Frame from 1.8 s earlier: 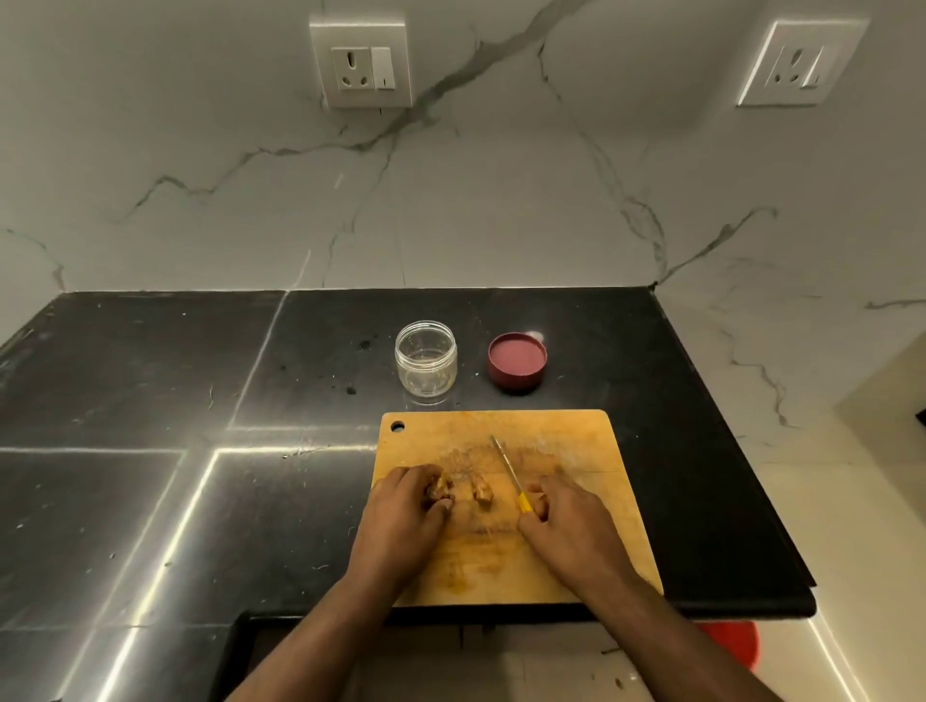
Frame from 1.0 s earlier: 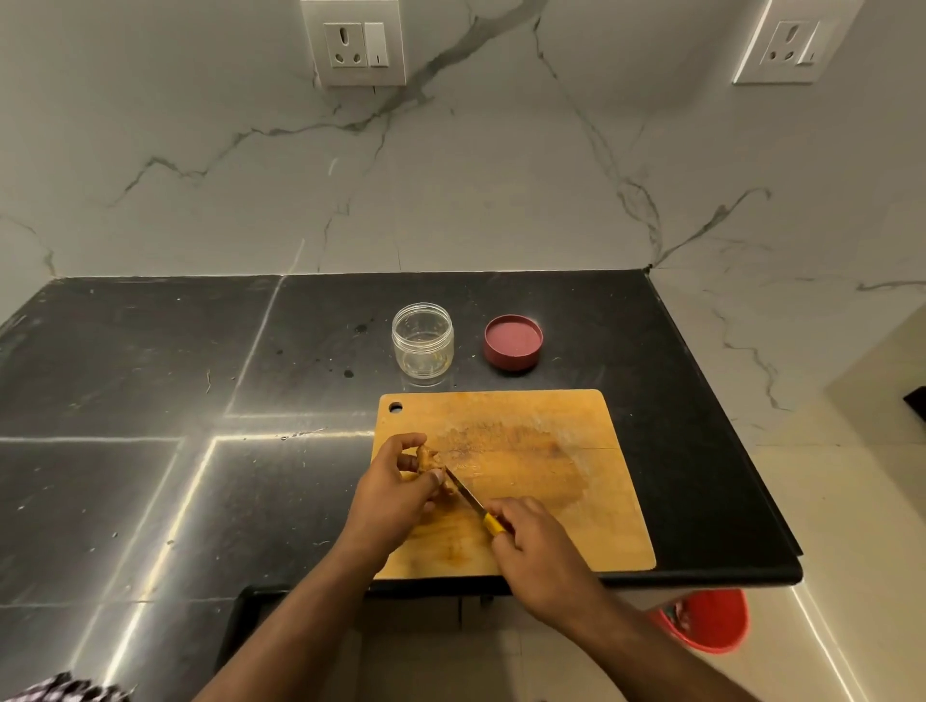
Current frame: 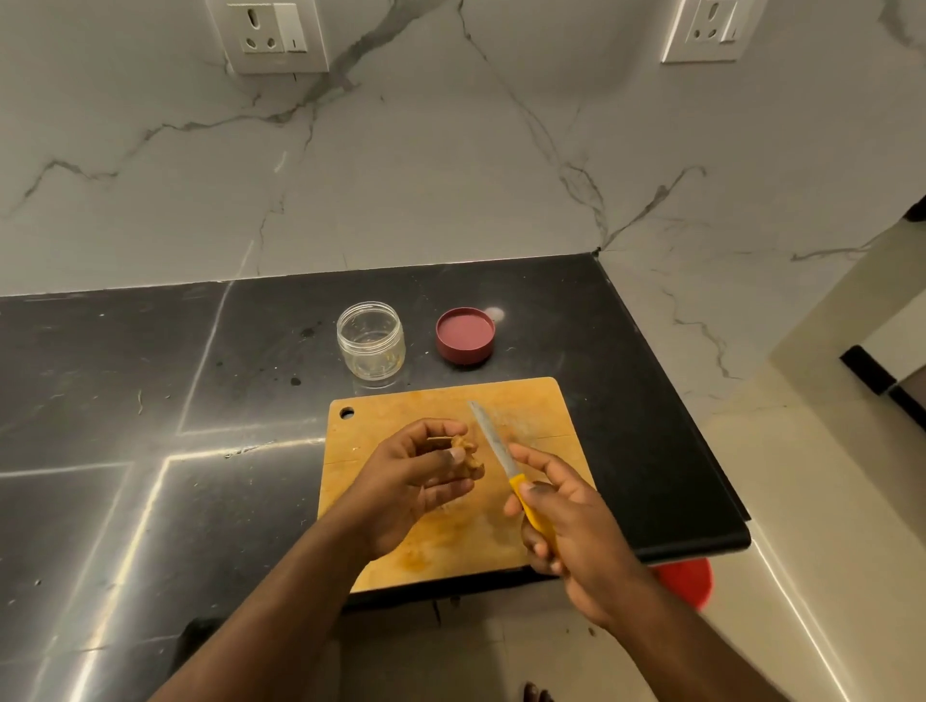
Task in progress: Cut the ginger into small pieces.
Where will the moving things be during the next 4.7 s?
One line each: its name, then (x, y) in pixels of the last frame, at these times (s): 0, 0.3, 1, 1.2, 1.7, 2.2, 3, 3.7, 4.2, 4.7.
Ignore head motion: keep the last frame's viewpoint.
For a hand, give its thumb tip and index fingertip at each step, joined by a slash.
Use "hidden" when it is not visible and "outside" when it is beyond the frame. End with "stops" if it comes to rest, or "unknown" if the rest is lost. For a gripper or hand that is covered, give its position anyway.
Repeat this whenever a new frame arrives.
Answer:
yellow-handled knife: (515, 476) (522, 469) (507, 487) (505, 486) (506, 476) (552, 458) (527, 487) (505, 494) (490, 477) (538, 470)
left hand: (466, 456)/(468, 433) (454, 444)/(447, 431) (462, 455)/(457, 438) (463, 454)/(459, 436) (462, 454)/(460, 436) (462, 454)/(457, 436) (464, 456)/(456, 438) (466, 456)/(454, 447) stops
right hand: (521, 485)/(507, 451) (525, 479)/(516, 440) (511, 496)/(503, 455) (510, 494)/(499, 452) (514, 484)/(494, 448) (561, 473)/(548, 431) (537, 499)/(520, 459) (508, 505)/(497, 459) (499, 500)/(485, 454) (552, 489)/(540, 440)

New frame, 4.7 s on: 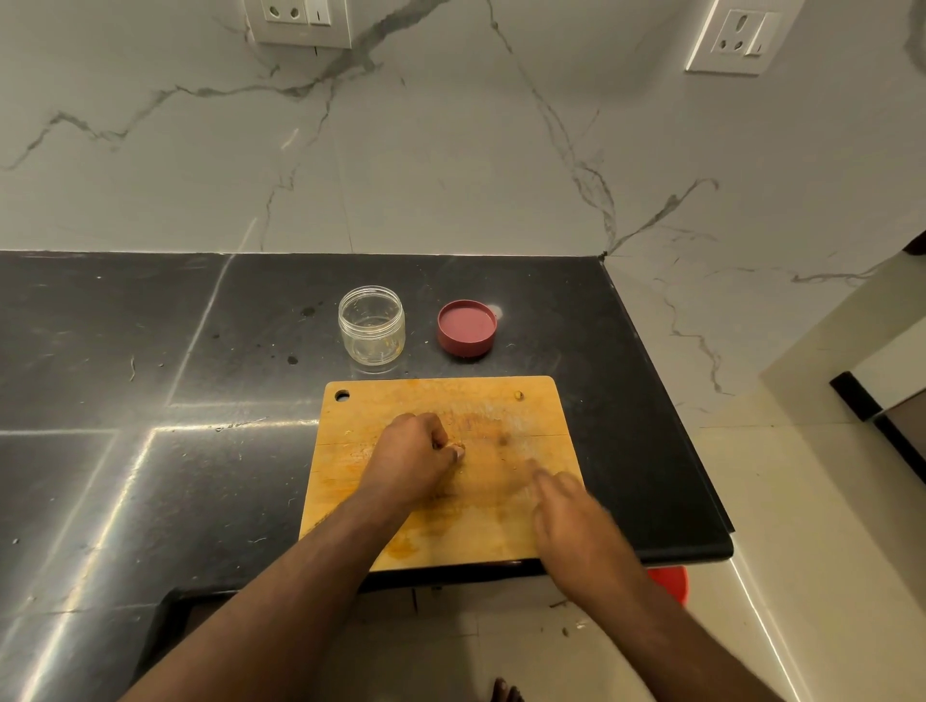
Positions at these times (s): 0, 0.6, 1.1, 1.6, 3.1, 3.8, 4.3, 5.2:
yellow-handled knife: (531, 466) (552, 477) (555, 405) (577, 390) (502, 428) (504, 454) (474, 448) (449, 457)
left hand: (459, 446)/(447, 442) (459, 448)/(450, 420) (458, 448)/(454, 422) (455, 450)/(451, 425) (463, 358)/(471, 363) (333, 397)/(365, 373) (330, 416)/(325, 409) (303, 454)/(336, 400)
right hand: (543, 486)/(535, 436) (558, 489)/(551, 444) (559, 414)/(551, 379) (586, 400)/(580, 361) (510, 445)/(502, 405) (506, 467)/(492, 438) (480, 463)/(464, 430) (454, 463)/(435, 432)

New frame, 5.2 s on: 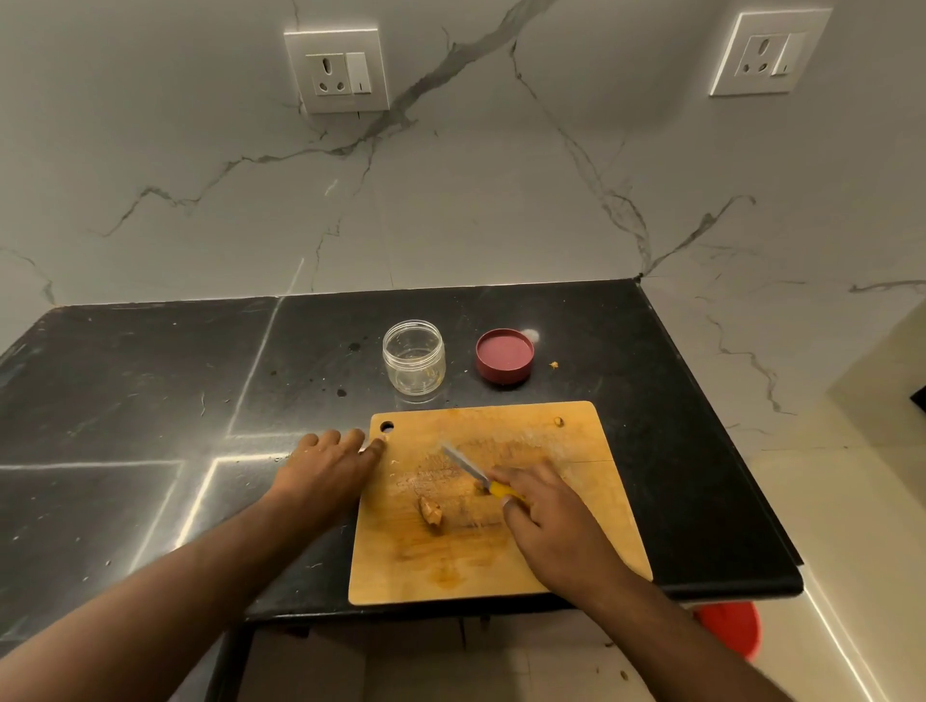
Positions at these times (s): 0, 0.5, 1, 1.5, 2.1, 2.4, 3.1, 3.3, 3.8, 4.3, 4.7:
yellow-handled knife: (492, 485) (462, 465) (513, 422) (576, 468) (598, 477) (591, 505) (557, 489) (550, 494) (544, 507) (531, 518) (578, 452)
knobbly ginger piece: (483, 486) (483, 486) (483, 486) (483, 486) (483, 486) (496, 483) (503, 467) (499, 466) (498, 467) (496, 462) (471, 462)
left hand: (353, 482)/(382, 430) (366, 472)/(402, 435) (380, 461)/(396, 438) (390, 493)/(394, 464) (457, 474)/(466, 447) (494, 484)/(509, 458) (497, 486)/(514, 456) (493, 479)/(509, 456) (493, 476)/(511, 454) (488, 478)/(505, 454) (468, 480)/(477, 448)
right hand: (497, 491)/(478, 460) (477, 474)/(461, 448) (528, 433)/(517, 408) (594, 469)/(582, 466) (606, 495)/(596, 482) (605, 518)/(588, 508) (566, 495)/(548, 457) (557, 500)/(540, 463) (554, 510)/(533, 472) (543, 522)/(519, 492) (592, 463)/(574, 428)

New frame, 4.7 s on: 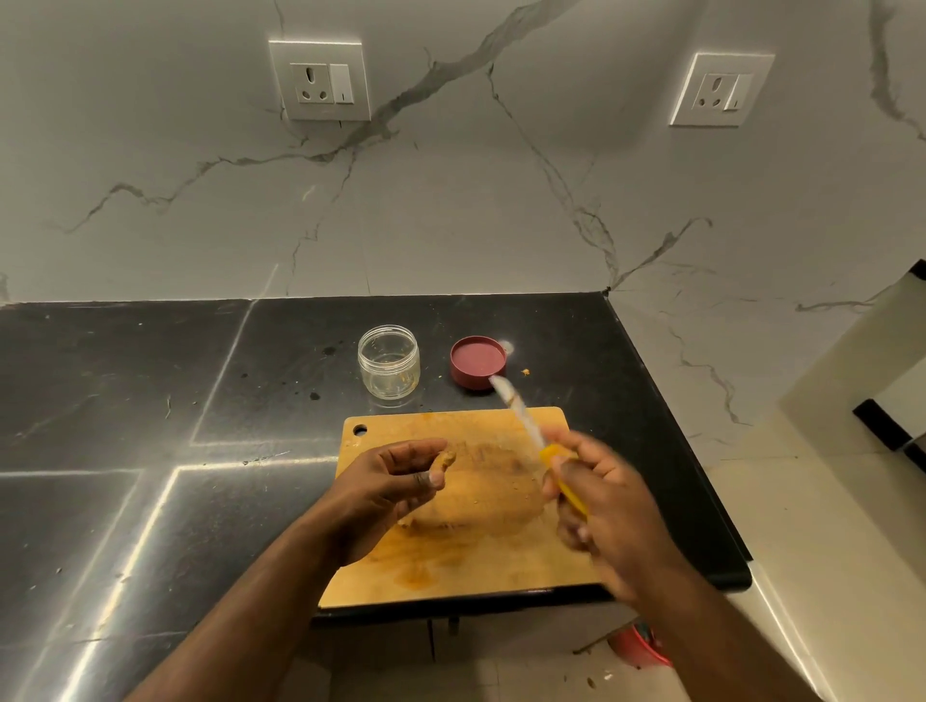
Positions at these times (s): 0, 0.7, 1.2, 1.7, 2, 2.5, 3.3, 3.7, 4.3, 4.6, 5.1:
yellow-handled knife: (546, 450) (564, 435) (535, 480) (489, 508) (485, 508) (477, 509) (554, 421) (497, 482) (472, 499) (464, 507) (541, 433)
knobbly ginger piece: (443, 460) (400, 468) stops
slender ginger piece: (402, 514) (402, 514) (404, 525) (436, 475) (444, 472) (434, 471) (422, 468) (428, 458) (434, 467) (437, 475) (428, 466)
left hand: (440, 479)/(449, 449) (398, 476)/(409, 446) (410, 521)/(415, 499) (439, 484)/(433, 468) (439, 471)/(440, 464) (431, 470)/(428, 459) (421, 472)/(428, 451) (425, 468)/(441, 449) (431, 468)/(445, 457) (434, 472)/(447, 461) (424, 475)/(439, 455)
right hand: (558, 461)/(541, 427) (568, 440)/(562, 402) (535, 495)/(530, 455) (495, 519)/(482, 481) (490, 520)/(480, 480) (489, 521)/(468, 489) (563, 443)/(559, 403) (502, 493)/(491, 453) (478, 511)/(466, 467) (473, 520)/(456, 479) (547, 445)/(537, 405)

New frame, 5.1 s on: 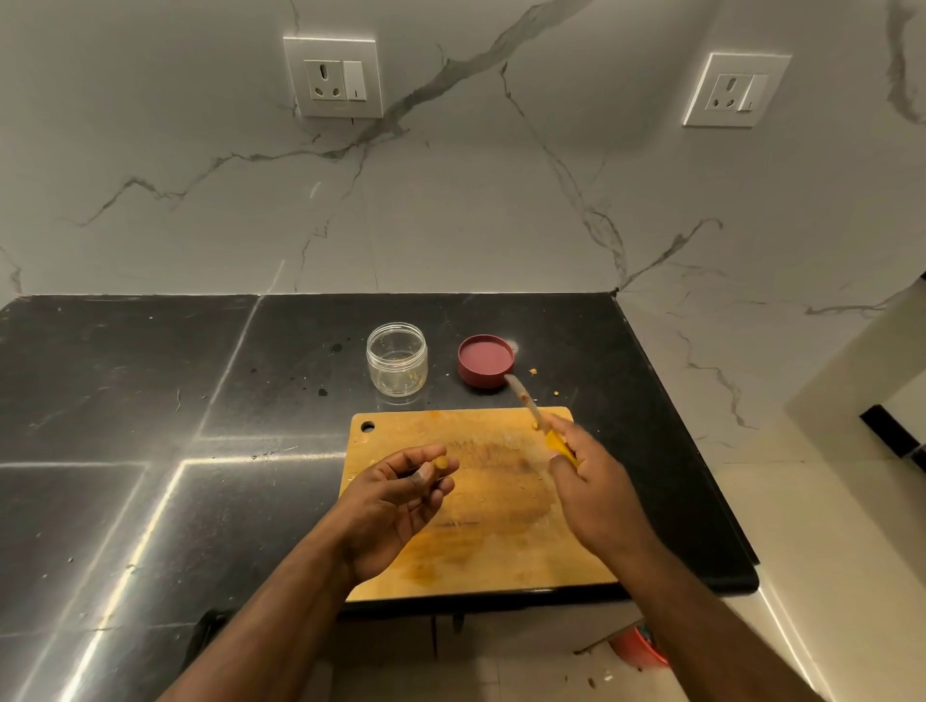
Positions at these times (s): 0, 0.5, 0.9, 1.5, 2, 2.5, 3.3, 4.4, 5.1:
yellow-handled knife: (550, 433) (556, 419) (574, 448) (531, 496) (530, 518) (515, 515) (524, 521) (531, 518) (519, 523)
knobbly ginger piece: (404, 465) (404, 465) (404, 465) (424, 466) (444, 482) (446, 480) (449, 485) (453, 486) (450, 475)
slender ginger piece: (437, 463) (395, 505) (393, 518) hidden hidden hidden hidden hidden hidden
left hand: (433, 472)/(447, 453) (395, 504)/(402, 495) (396, 503)/(395, 493) (423, 466)/(420, 441) (436, 484)/(443, 455) (437, 480)/(443, 453) (435, 467)/(444, 456) (452, 483)/(447, 463) (450, 476)/(456, 451)
right hand: (556, 445)/(546, 404) (560, 430)/(551, 392) (578, 462)/(571, 427) (529, 506)/(524, 467) (529, 529)/(523, 493) (517, 529)/(509, 491) (526, 533)/(518, 496) (534, 534)/(525, 496) (524, 539)/(513, 495)

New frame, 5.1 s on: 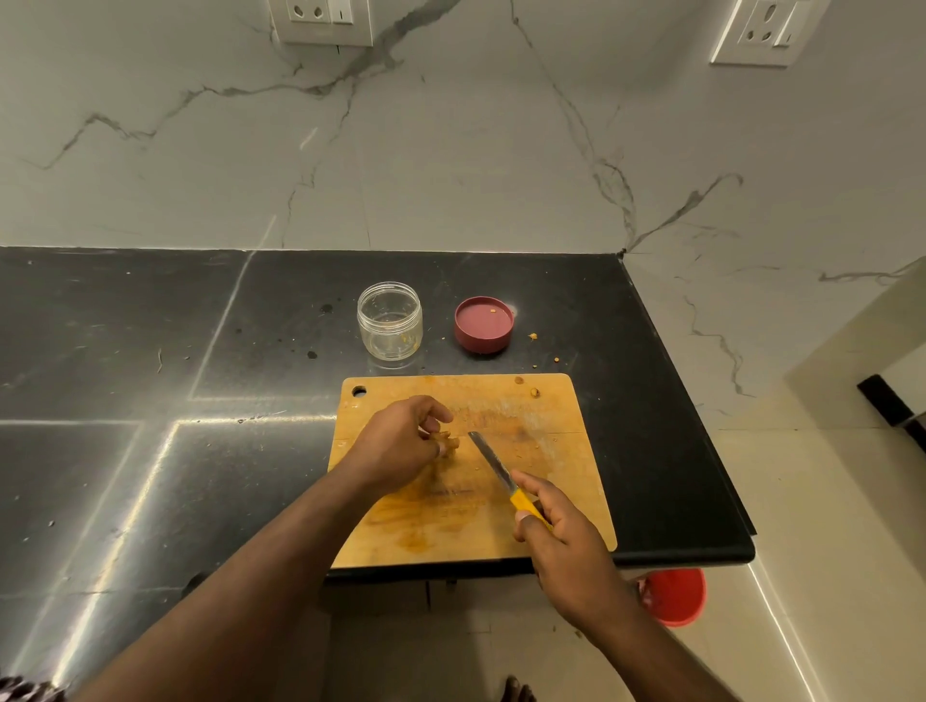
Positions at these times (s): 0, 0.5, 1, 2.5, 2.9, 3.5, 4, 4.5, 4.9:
yellow-handled knife: (515, 494) (491, 480) (489, 478) (508, 461) (532, 449) (551, 442) (589, 454) (573, 462) (546, 463)
left hand: (444, 444)/(451, 419) (454, 444)/(447, 416) (458, 442)/(448, 421) (445, 430)/(448, 403) (469, 440)/(466, 425) (506, 398)/(519, 398) (521, 354)/(520, 356) (427, 398)/(437, 385) (429, 449)/(439, 427)
right hand: (519, 509)/(510, 465) (496, 497)/(488, 448) (490, 489)/(482, 444) (518, 483)/(501, 440) (536, 461)/(526, 423) (561, 461)/(551, 424) (595, 472)/(585, 437) (570, 482)/(564, 446) (550, 482)/(543, 445)

